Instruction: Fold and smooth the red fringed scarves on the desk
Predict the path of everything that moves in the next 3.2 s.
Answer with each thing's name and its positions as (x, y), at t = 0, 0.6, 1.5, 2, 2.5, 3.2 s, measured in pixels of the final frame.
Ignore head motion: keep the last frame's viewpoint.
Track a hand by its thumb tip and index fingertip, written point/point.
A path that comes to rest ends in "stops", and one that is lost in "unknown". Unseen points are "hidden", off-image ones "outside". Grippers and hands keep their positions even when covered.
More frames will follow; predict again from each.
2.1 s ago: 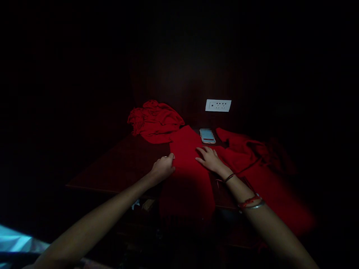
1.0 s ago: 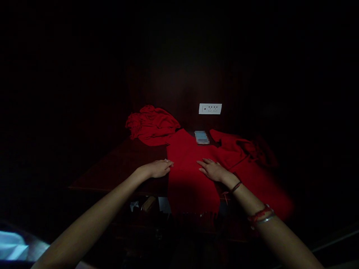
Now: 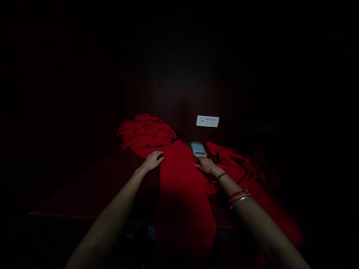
left hand: (165, 158)/(165, 154) (168, 160)/(169, 156) (175, 186)/(177, 167) (174, 187)/(177, 167) (173, 188)/(178, 167) (176, 179)/(177, 165)
right hand: (196, 165)/(196, 157) (201, 157)/(201, 157) (190, 186)/(190, 166) (201, 181)/(195, 168) (211, 182)/(203, 183) (189, 167)/(195, 168)

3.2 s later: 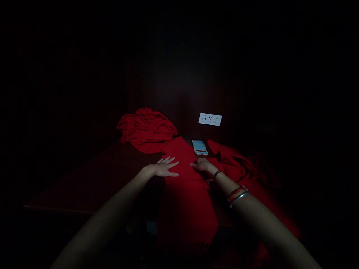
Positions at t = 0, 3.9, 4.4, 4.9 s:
red fringed scarf: (186, 175) (178, 169) (178, 171) (185, 174)
left hand: (177, 176)/(178, 162) (141, 168)/(144, 158) (156, 168)/(156, 157) unknown

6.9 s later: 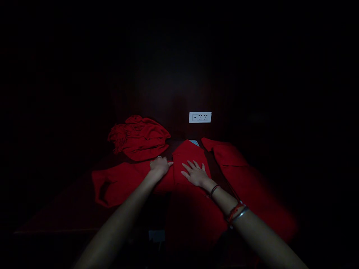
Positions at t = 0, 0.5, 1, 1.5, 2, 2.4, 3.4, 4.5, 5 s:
red fringed scarf: (183, 179) (182, 180) (184, 180) (189, 183) (190, 186) (188, 187) (187, 184) (189, 186) (192, 187)
left hand: (173, 165)/(166, 163) (182, 173)/(175, 161) (179, 183)/(182, 167) (179, 182)/(186, 175) (179, 186)/(185, 187) (183, 177)/(185, 177) (183, 177)/(176, 166) (179, 178)/(181, 181) (180, 177)/(184, 180)
right hand: (181, 172)/(182, 164) (191, 169)/(192, 160) (208, 186)/(204, 167) (218, 183)/(211, 169) (211, 186)/(201, 177) (206, 187)/(199, 184) (188, 174)/(190, 165) (221, 190)/(217, 182) (224, 187)/(219, 178)

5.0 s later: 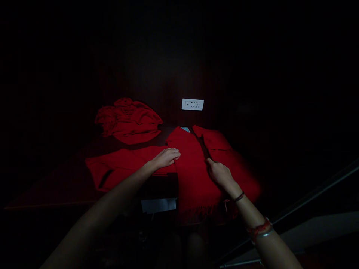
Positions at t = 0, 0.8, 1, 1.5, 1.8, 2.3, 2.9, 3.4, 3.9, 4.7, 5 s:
red fringed scarf: (183, 167) (182, 166) (182, 165) (179, 165) (178, 164) stops
left hand: (173, 158)/(176, 161) (176, 158)/(178, 155) (175, 161)/(177, 153) (176, 172)/(175, 154) (172, 155)/(169, 149) (147, 158)/(139, 145) (78, 128)/(80, 126) (114, 155)/(110, 146) (80, 148)/(72, 144) (164, 152)/(167, 149) (165, 151)/(166, 146)
right hand: (211, 166)/(207, 159) (187, 166)/(190, 157) (182, 156)/(189, 147) (180, 156)/(186, 148) (177, 153)/(181, 145) (178, 155)/(180, 147) (178, 154)/(180, 147) (178, 154)/(180, 147) (178, 154)/(180, 147) (169, 153)/(172, 150) (180, 141)/(182, 141)

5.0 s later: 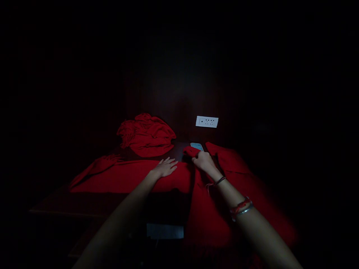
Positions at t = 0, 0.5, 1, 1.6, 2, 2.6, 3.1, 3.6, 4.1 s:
left hand: (177, 167)/(178, 162) (172, 166)/(170, 160) (180, 169)/(176, 161) (151, 177)/(155, 167) (171, 176)/(171, 166) (163, 167)/(157, 162) (192, 174)/(189, 165) (121, 162)/(121, 155) (107, 167)/(105, 161)
right hand: (193, 159)/(195, 159) (186, 168)/(188, 163) (188, 173)/(188, 166) (188, 173)/(189, 166) (191, 170)/(193, 161) (208, 163)/(209, 159) (200, 172)/(203, 165) (197, 170)/(202, 161) (166, 174)/(166, 165)

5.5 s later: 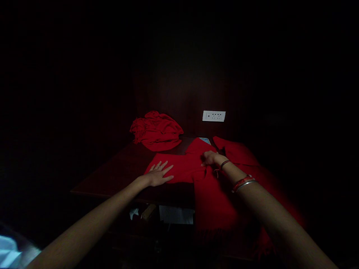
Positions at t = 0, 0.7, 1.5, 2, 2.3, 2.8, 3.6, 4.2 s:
left hand: (173, 177)/(172, 166) (171, 172)/(179, 171) (182, 173)/(192, 168) (184, 178)/(186, 179) (188, 180)/(189, 180) (189, 181)/(192, 179) (187, 181)/(190, 183) (173, 180)/(178, 182)
right hand: (203, 166)/(203, 159) (221, 167)/(218, 166) (226, 166)/(219, 166) (216, 185)/(211, 181) (218, 182)/(215, 182) (215, 184)/(211, 179) (218, 185)/(215, 186) (213, 186)/(205, 177)

